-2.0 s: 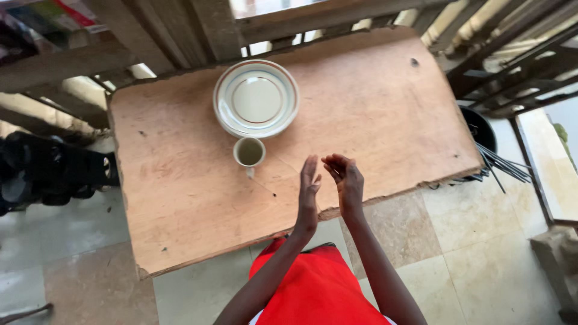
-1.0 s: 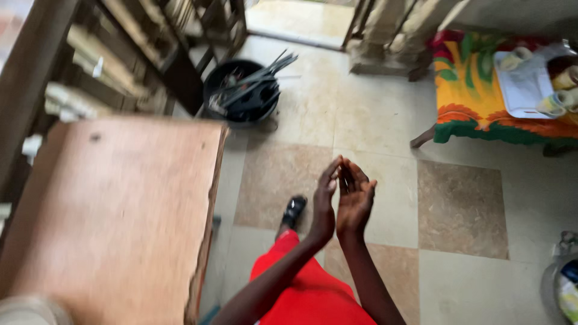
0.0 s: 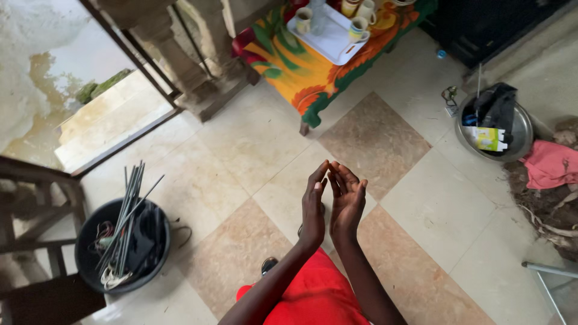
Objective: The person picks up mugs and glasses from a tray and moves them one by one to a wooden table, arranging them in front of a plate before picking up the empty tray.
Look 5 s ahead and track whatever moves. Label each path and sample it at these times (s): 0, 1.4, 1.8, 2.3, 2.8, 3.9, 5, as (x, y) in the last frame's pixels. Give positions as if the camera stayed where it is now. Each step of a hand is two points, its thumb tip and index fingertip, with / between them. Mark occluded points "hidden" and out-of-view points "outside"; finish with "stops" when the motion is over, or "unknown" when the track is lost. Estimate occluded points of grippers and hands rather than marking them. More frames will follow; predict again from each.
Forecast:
cream mug with colourful bands: (359, 30) (359, 30) (359, 30) (359, 30) (359, 30) (346, 19) (299, 81)
left hand: (316, 185)/(325, 163) outside outside outside/(365, 6) outside outside (312, 71)/(309, 64)
right hand: (366, 181)/(341, 166) outside outside (369, 1)/outside outside/(366, 8) outside (312, 53)/(302, 60)

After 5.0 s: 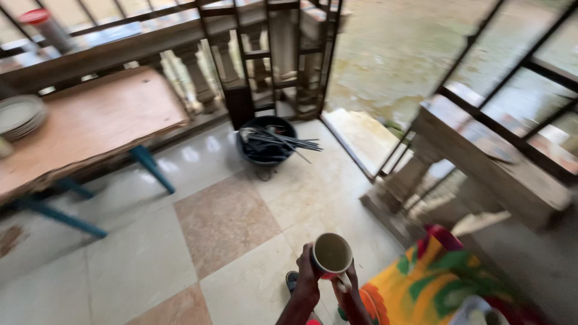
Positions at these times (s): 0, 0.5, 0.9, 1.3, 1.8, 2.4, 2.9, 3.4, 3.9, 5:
cream mug with colourful bands: (331, 255) (249, 189) (192, 156) (124, 150) (50, 162) (37, 138) (4, 131) outside outside outside
left hand: (309, 245)/(323, 248) (221, 188)/(227, 182) (159, 160)/(169, 151) (80, 153)/(94, 143) outside/(18, 157) outside/(16, 148) outside outside outside outside
right hand: (340, 258)/(338, 248) (258, 172)/(250, 173) (182, 153)/(181, 149) (113, 147)/(114, 143) (38, 164)/(36, 154) (10, 147)/(7, 133) outside outside outside outside

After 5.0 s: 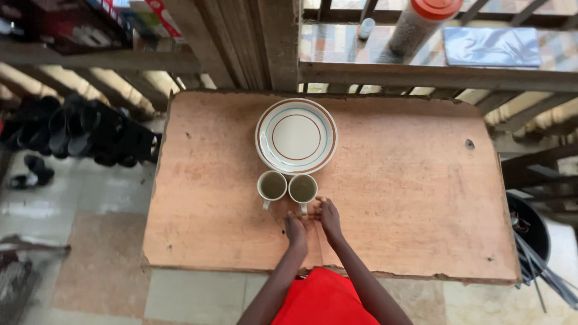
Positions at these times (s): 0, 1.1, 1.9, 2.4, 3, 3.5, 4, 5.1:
left hand: (289, 211)/(295, 212) (359, 277)/(379, 275) outside outside outside unknown
right hand: (324, 203)/(316, 201) outside/(391, 307) outside outside outside unknown

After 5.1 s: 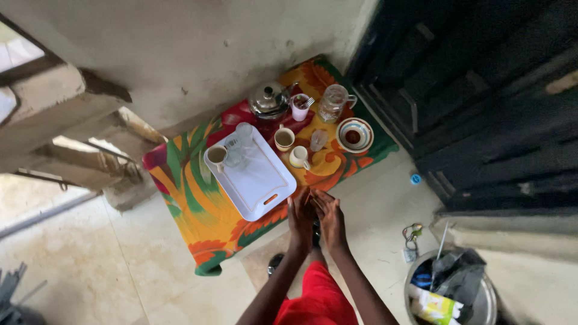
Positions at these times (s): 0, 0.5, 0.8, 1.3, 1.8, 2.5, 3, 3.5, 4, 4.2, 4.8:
cream mug with colourful bands: (299, 157) (299, 157) (299, 157) (300, 172) (300, 172) (316, 165) (301, 167) (273, 170) (214, 248) (191, 291) outside
left hand: (289, 202)/(307, 190) (298, 173)/(305, 171) (298, 162)/(305, 161) (285, 165)/(291, 168) (283, 164)/(286, 168) (289, 143)/(303, 144) (284, 156)/(291, 150) (241, 186)/(246, 173) (160, 319)/(167, 292) outside outside
right hand: (338, 201)/(319, 192) (318, 167)/(308, 171) (300, 165)/(299, 160) (295, 171)/(296, 155) (290, 166)/(302, 152) (331, 146)/(315, 145) (320, 151)/(310, 154) (272, 168)/(267, 169) (204, 266)/(198, 252) outside outside

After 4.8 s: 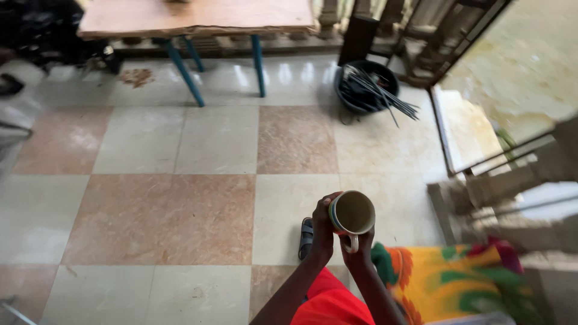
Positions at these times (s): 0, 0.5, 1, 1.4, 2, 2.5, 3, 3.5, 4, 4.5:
cream mug with colourful bands: (351, 214) (311, 84) (281, 37) outside outside outside outside outside outside outside
left hand: (325, 199)/(341, 194) (289, 97)/(301, 91) (265, 63)/(276, 59) (227, 25)/(240, 25) outside outside outside outside outside outside
right hand: (337, 225)/(350, 207) (312, 112)/(314, 99) (293, 67)/(293, 60) (263, 30)/(259, 34) outside outside outside outside outside outside

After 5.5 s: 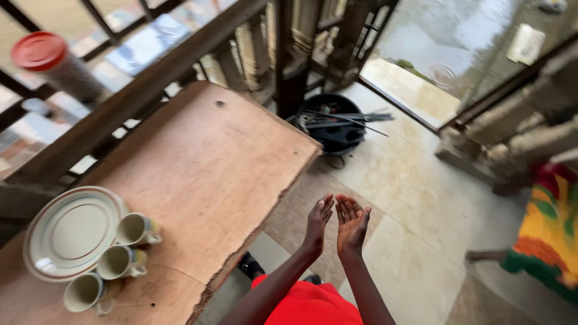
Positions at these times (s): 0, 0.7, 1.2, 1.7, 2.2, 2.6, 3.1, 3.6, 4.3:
left hand: (321, 202)/(330, 195) (528, 269)/(539, 272) outside outside outside outside outside outside outside
right hand: (371, 208)/(348, 198) outside/(564, 295) outside outside outside outside outside outside outside

